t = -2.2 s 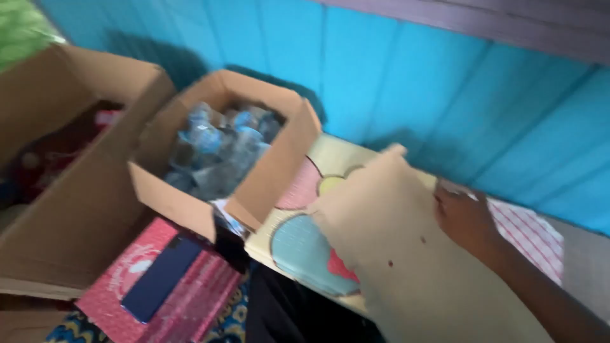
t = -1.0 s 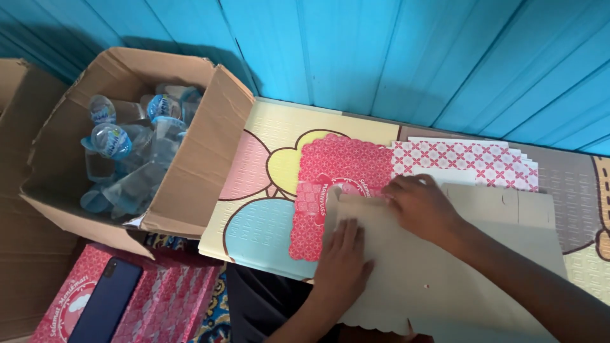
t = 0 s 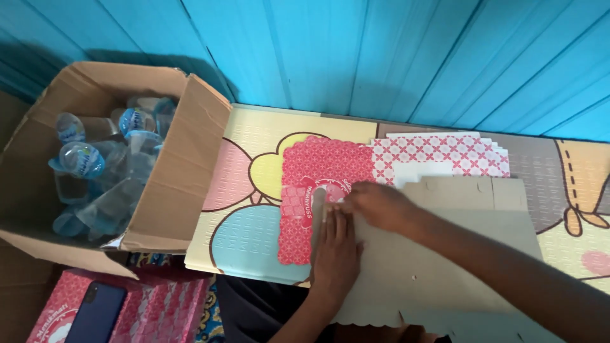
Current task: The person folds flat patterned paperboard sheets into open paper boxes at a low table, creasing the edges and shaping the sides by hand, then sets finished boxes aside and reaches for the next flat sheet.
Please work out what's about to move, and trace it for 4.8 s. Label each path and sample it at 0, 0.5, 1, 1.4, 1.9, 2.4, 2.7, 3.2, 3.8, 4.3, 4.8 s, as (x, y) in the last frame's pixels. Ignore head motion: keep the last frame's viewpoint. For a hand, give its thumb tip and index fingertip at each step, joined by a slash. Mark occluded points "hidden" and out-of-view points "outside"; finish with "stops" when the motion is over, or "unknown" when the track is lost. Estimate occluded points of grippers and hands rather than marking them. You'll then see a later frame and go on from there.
left hand: (361, 245)/(346, 212) (361, 244)/(353, 211) (356, 247)/(356, 214) (375, 243)/(365, 213) (386, 245)/(374, 213) (393, 245)/(381, 212) (395, 248)/(382, 214) (365, 254)/(342, 214) (370, 254)/(341, 216) stops
right hand: (367, 208)/(349, 204) (366, 211)/(361, 213) (367, 207)/(365, 207) (379, 212)/(374, 211) (389, 210)/(385, 208) (390, 206)/(389, 210) (392, 209)/(387, 208) (376, 215)/(366, 209) (357, 218)/(353, 210) (355, 210)/(343, 208) (359, 210)/(366, 200)

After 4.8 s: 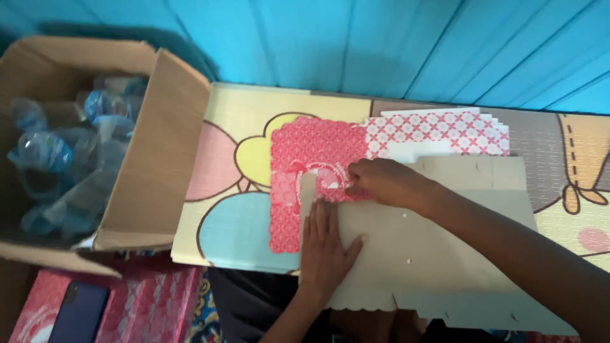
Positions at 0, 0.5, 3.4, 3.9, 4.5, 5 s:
paperboard box sheet, pink with plain grey back: (417, 240) (416, 241) (351, 171) (353, 190) (379, 204) (398, 193)
left hand: (363, 239)/(332, 204) (363, 238)/(331, 205) (400, 293)/(398, 300) (346, 262)/(349, 256) (420, 282)/(421, 288) (478, 238)/(469, 226)
right hand: (354, 196)/(361, 186) (378, 196)/(368, 194) (487, 165)/(470, 139) (475, 220)/(470, 200) (500, 241)/(493, 210) (501, 225)/(494, 202)

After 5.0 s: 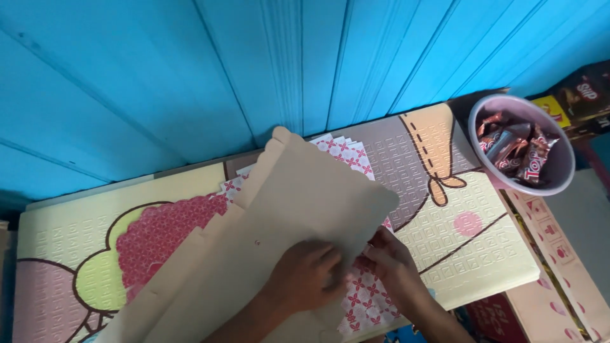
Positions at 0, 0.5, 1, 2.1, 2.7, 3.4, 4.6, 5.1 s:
paperboard box sheet, pink with plain grey back: (267, 262) (269, 247) (272, 244) (273, 236) stops
left hand: (346, 275)/(333, 267) (331, 259)/(329, 256) (331, 241)/(329, 250) (332, 244)/(323, 252) (334, 243)/(325, 252) (335, 247)/(324, 255) (333, 248)/(322, 256) (333, 247)/(319, 256)
right hand: (366, 249)/(356, 229) (336, 262)/(346, 276) (335, 268)/(338, 268) (342, 239)/(350, 261) (340, 233)/(351, 247) (345, 218)/(359, 247) (351, 201)/(375, 228) (354, 190)/(368, 221)

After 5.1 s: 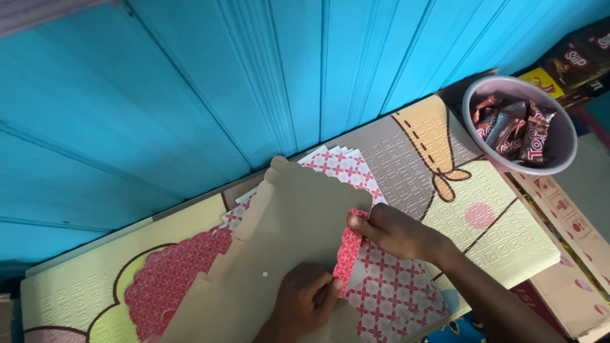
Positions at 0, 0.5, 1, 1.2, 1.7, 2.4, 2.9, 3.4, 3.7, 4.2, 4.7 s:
paperboard box sheet, pink with plain grey back: (267, 279) (266, 279) (263, 281) (263, 286) (269, 294) stops
left hand: (338, 282)/(324, 295) (337, 282)/(325, 293) (337, 282)/(334, 284) (332, 271)/(330, 245) (339, 287)/(330, 244) (327, 279)/(331, 243) stops
right hand: (352, 219)/(371, 248) (354, 212)/(370, 246) (368, 239)/(393, 247) (384, 247)/(394, 236) (381, 341)/(372, 277) (381, 337)/(371, 275) (345, 321)/(339, 257) (357, 327)/(349, 264) (362, 326)/(353, 266) (352, 318)/(344, 261) (359, 315)/(348, 261)

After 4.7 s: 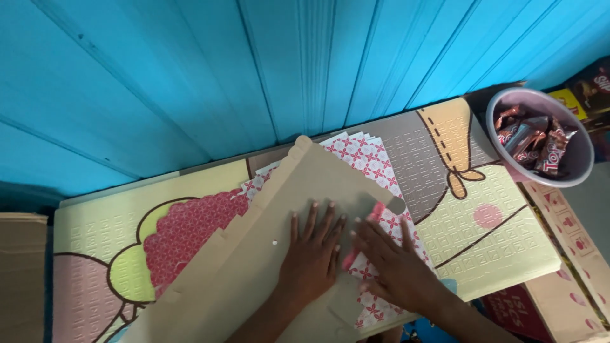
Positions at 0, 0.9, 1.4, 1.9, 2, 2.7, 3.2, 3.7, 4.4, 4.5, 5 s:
paperboard box sheet, pink with plain grey back: (278, 260) (282, 267) (287, 271) (283, 281) (287, 277) (279, 281) (278, 271) stops
left hand: (336, 251)/(342, 217) (344, 260)/(343, 222) (344, 259)/(345, 226) (352, 263)/(351, 229) (352, 266)/(353, 228) (315, 286)/(309, 241) (318, 291)/(310, 234) stops
right hand: (359, 287)/(355, 236) (366, 278)/(355, 238) (383, 271)/(373, 236) (411, 254)/(400, 213) (414, 263)/(400, 227) (365, 340)/(338, 317) (351, 333)/(329, 309) (347, 325)/(328, 306) (352, 316)/(335, 299) (355, 319)/(336, 301) (357, 308)/(340, 292)

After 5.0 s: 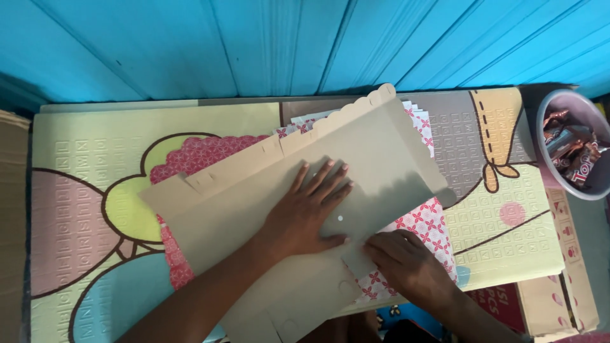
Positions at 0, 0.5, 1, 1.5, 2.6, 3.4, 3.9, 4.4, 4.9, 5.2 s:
right hand: (378, 265)/(366, 248) (370, 274)/(357, 258) (358, 276)/(348, 262) (373, 275)/(359, 258) (360, 276)/(352, 264) (371, 272)/(360, 254) (371, 268)/(359, 249) (368, 271)/(355, 254) (366, 260)/(354, 248) (364, 247)/(353, 241)

